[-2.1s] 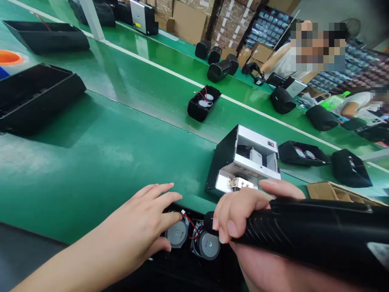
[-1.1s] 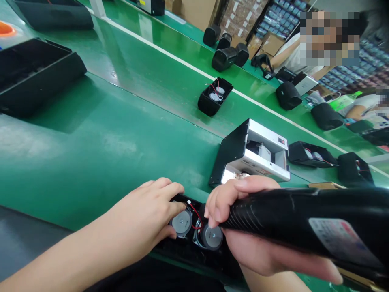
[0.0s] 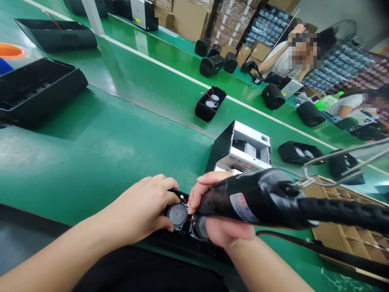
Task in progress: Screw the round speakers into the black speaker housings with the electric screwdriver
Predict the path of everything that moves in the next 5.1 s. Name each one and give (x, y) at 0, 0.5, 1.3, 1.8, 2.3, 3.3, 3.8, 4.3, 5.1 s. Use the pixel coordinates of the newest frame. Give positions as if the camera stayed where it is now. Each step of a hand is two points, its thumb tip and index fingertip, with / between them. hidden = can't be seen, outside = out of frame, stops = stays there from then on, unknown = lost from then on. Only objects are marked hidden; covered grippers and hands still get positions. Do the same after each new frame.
black electric screwdriver: (246, 199) (343, 218) (383, 166) (364, 186) (287, 260) (226, 257) (213, 281) (274, 237) (377, 161)
left hand: (171, 226)/(178, 213) (163, 222)/(178, 210) (163, 218)/(174, 206) (164, 221)/(177, 208) (165, 226)/(179, 211) (171, 235)/(176, 216) (170, 233)/(176, 215) (159, 223)/(177, 205) (157, 215)/(168, 183)

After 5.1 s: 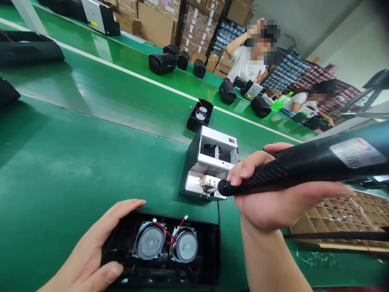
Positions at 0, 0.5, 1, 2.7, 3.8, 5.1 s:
black electric screwdriver: (310, 164) (302, 163) (270, 167) hidden (165, 202) hidden
black speaker housing: (163, 250) (163, 252) (163, 255) (150, 257) (158, 249) (156, 251)
left hand: (115, 255)/(135, 206) (119, 257)/(135, 207) (115, 264)/(134, 208) (124, 246)/(142, 207) (118, 233)/(130, 202) (124, 239)/(141, 205)
right hand: (367, 175)/(263, 150) (349, 176)/(256, 149) (345, 192)/(245, 151) unknown

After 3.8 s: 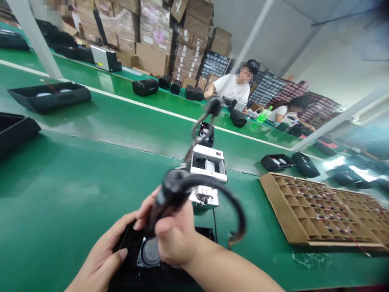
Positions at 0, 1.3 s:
black electric screwdriver: (167, 201) (163, 281)
left hand: (125, 245)/(135, 215) (131, 248)/(146, 215)
right hand: (168, 238)/(151, 203) (175, 267)/(150, 270)

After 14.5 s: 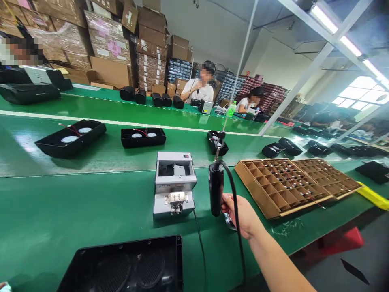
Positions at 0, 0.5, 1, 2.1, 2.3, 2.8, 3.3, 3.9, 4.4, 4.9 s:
black electric screwdriver: (216, 188) (216, 188) (216, 188) (216, 188) (216, 188) (216, 188) (216, 188) (216, 188) (226, 188) (224, 182)
round silver speaker with red wire: hidden hidden (114, 288) (116, 272) (117, 269) (118, 270) (116, 270) (120, 278) (114, 277) (114, 277)
round silver speaker with red wire: (231, 219) (238, 227) (216, 284) (155, 270) (156, 269) (153, 269) (155, 271) (155, 271) (150, 270) (150, 270)
right hand: (220, 193)/(218, 203) (235, 230)/(232, 217) outside/(191, 279) (164, 280)/(148, 270) (164, 283)/(148, 269) (158, 287)/(146, 269) outside/(149, 269) outside/(148, 269) (218, 196)/(227, 182) (230, 184)/(218, 175)

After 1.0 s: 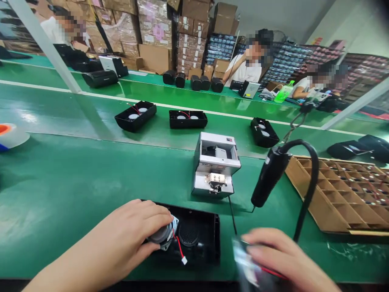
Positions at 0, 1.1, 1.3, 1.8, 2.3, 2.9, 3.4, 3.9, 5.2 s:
black electric screwdriver: (269, 177) (269, 177) (269, 177) (269, 177) (269, 177) (269, 177) (276, 176) (292, 165) (251, 142)
round silver speaker with red wire: (163, 231) (164, 221) (164, 218) (165, 220) (164, 219) (165, 227) (161, 224) (161, 224) hidden
round silver speaker with red wire: (255, 264) (191, 231) (192, 230) (190, 229) (191, 231) (191, 232) (187, 229) stops
left hand: (151, 236)/(173, 224) (151, 219)/(170, 218) (153, 217)/(171, 218) (155, 222)/(170, 219) (151, 217)/(170, 218) (151, 235)/(169, 223) (139, 243)/(163, 208) (168, 234)/(187, 217) (179, 237)/(190, 215)
right hand: (240, 280)/(229, 250) (198, 240)/(186, 228) (198, 243)/(185, 228) (193, 244)/(185, 227) (197, 251)/(186, 228) (194, 249)/(185, 228) (263, 184)/(276, 171) (304, 168)/(276, 158) (260, 141)/(228, 138)

